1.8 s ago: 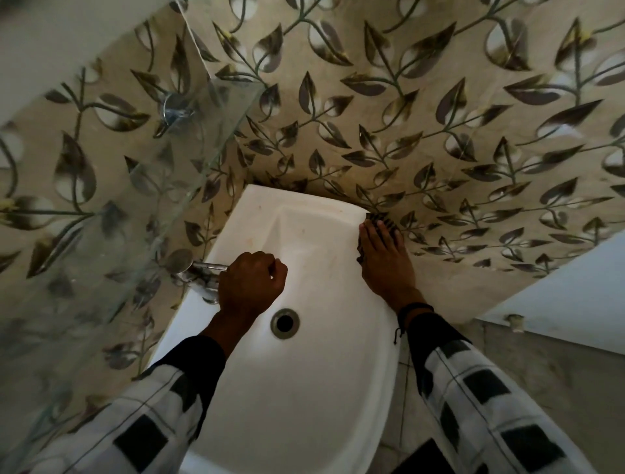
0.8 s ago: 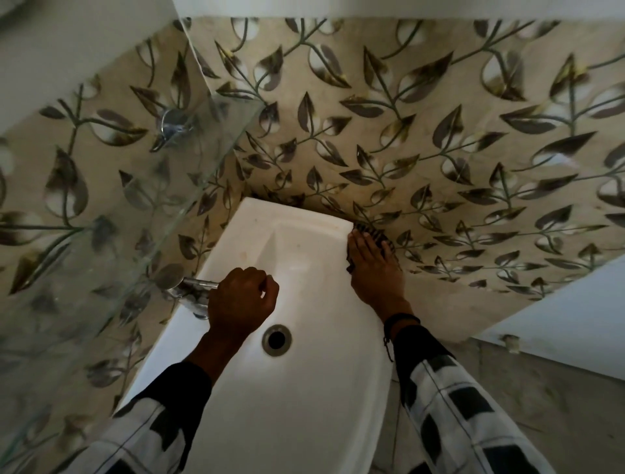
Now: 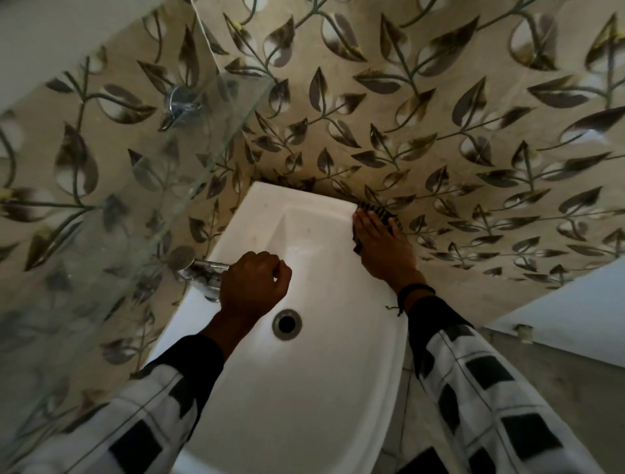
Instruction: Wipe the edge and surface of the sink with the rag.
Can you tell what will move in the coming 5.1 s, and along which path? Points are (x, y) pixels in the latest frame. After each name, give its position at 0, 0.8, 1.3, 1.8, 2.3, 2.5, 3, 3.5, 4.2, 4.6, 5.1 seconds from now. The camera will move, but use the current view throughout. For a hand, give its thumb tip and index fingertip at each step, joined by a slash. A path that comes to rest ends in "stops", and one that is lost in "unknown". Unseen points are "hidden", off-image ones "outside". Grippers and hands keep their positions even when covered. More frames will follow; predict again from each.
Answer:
dark striped rag: (375, 225) (362, 217) (365, 222) (360, 220) (345, 214) (347, 213) (348, 217) (385, 269) (387, 278) (386, 290) (388, 294)
left hand: (279, 262)/(270, 280) (277, 262)/(270, 280) (277, 263)/(270, 281) (280, 263)/(273, 277) (281, 263)/(281, 252) (281, 262)/(282, 253) (277, 261)/(277, 259) (277, 263)/(275, 269) (276, 263)/(271, 270) (275, 262)/(269, 270) (274, 261)/(269, 263)
right hand: (362, 247)/(360, 214) (351, 241)/(341, 209) (352, 247)/(345, 213) (344, 244)/(346, 227) (335, 240)/(335, 218) (337, 238)/(334, 215) (342, 236)/(336, 209) (371, 290)/(374, 259) (375, 301)/(380, 268) (377, 307)/(395, 279) (376, 315)/(397, 284)

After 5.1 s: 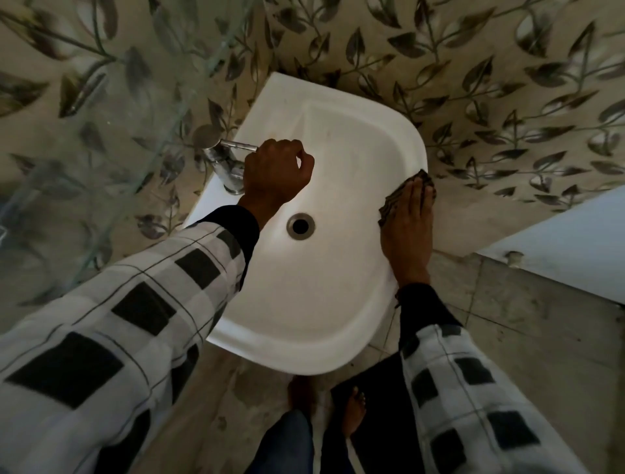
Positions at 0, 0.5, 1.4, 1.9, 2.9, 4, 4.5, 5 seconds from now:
dark striped rag: (406, 198) (405, 213) (409, 176) (398, 137) (367, 118) (305, 100) (299, 95) (293, 93)
left hand: (299, 152)/(293, 156) (301, 151)/(294, 154) (299, 153)/(294, 163) (302, 159)/(296, 169) (323, 156)/(312, 153) (307, 153)/(297, 151) (306, 154)/(296, 151) (307, 158)/(296, 155)
right hand: (391, 218)/(416, 189) (389, 236)/(414, 206) (400, 196)/(409, 166) (391, 157)/(389, 128) (369, 138)/(355, 111) (298, 111)/(283, 99) (276, 114)/(264, 95) (272, 105)/(269, 79)

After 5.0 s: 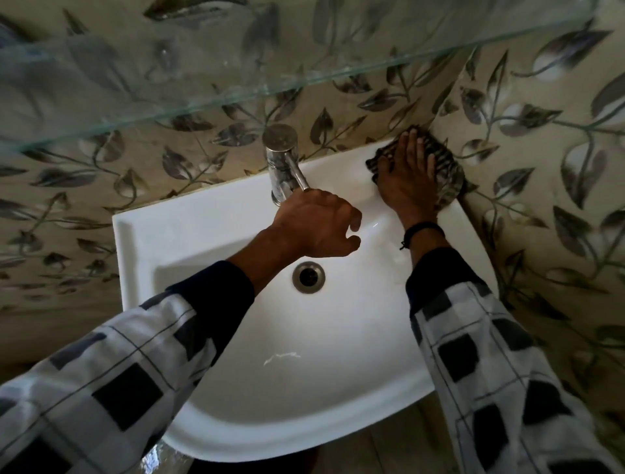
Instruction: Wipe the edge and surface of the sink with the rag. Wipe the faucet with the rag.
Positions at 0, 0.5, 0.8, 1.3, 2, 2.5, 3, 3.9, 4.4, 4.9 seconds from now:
dark striped rag: (415, 166) (416, 169) (422, 170) (419, 167) (399, 170) (384, 174) (366, 185) (346, 193) (344, 191) (343, 198)
left hand: (361, 234)/(358, 221) (360, 229)/(358, 221) (361, 231)/(359, 220) (360, 235)/(360, 223) (353, 226)/(343, 228) (349, 233)/(332, 237) (303, 265)/(318, 230) (247, 260)/(262, 219) (242, 258)/(260, 219) (241, 258)/(262, 220)
right hand: (386, 159)/(406, 137) (393, 174)/(396, 141) (391, 175)/(396, 146) (388, 154)/(413, 131) (369, 177)/(368, 150) (362, 181)/(353, 153) (345, 200)/(334, 172) (319, 204)/(308, 182) (314, 197)/(308, 176) (318, 205)/(310, 180)

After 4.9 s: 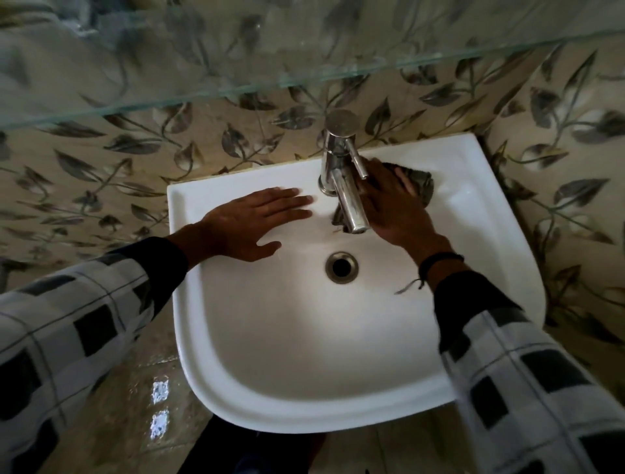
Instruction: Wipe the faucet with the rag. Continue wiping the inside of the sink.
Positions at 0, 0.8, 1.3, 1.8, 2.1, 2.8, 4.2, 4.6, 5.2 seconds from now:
dark striped rag: (389, 192) (384, 184) (378, 192) (395, 188) (383, 195) (359, 206) (394, 190) (394, 188) (397, 186)
left hand: (281, 240)/(305, 205) (280, 241)/(306, 204) (280, 239)/(305, 204) (279, 237)/(305, 204) (279, 238)/(305, 205) (278, 237)/(300, 198) stops
right hand: (363, 197)/(356, 171) (354, 183)/(352, 157) (348, 188)/(351, 167) (374, 188)/(371, 162) (357, 189)/(360, 161) (339, 204)/(367, 171) (382, 176)/(387, 157) (376, 189)/(388, 164) (383, 183)/(401, 162)

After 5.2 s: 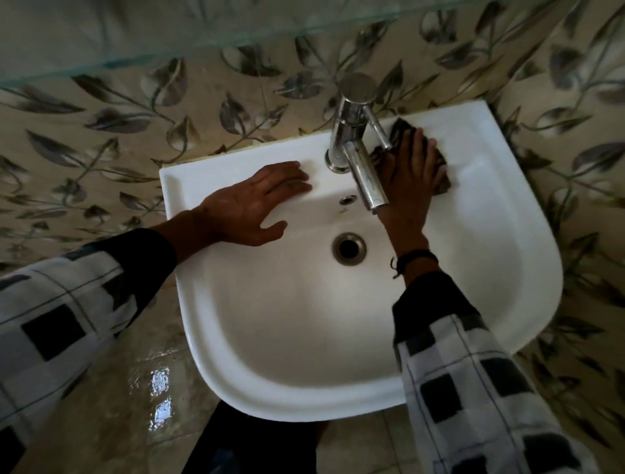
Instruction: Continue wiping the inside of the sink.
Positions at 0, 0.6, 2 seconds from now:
dark striped rag: (410, 158) (424, 177) (418, 179)
right hand: (396, 155)/(413, 133) (434, 163)/(442, 163) (413, 178)/(437, 178)

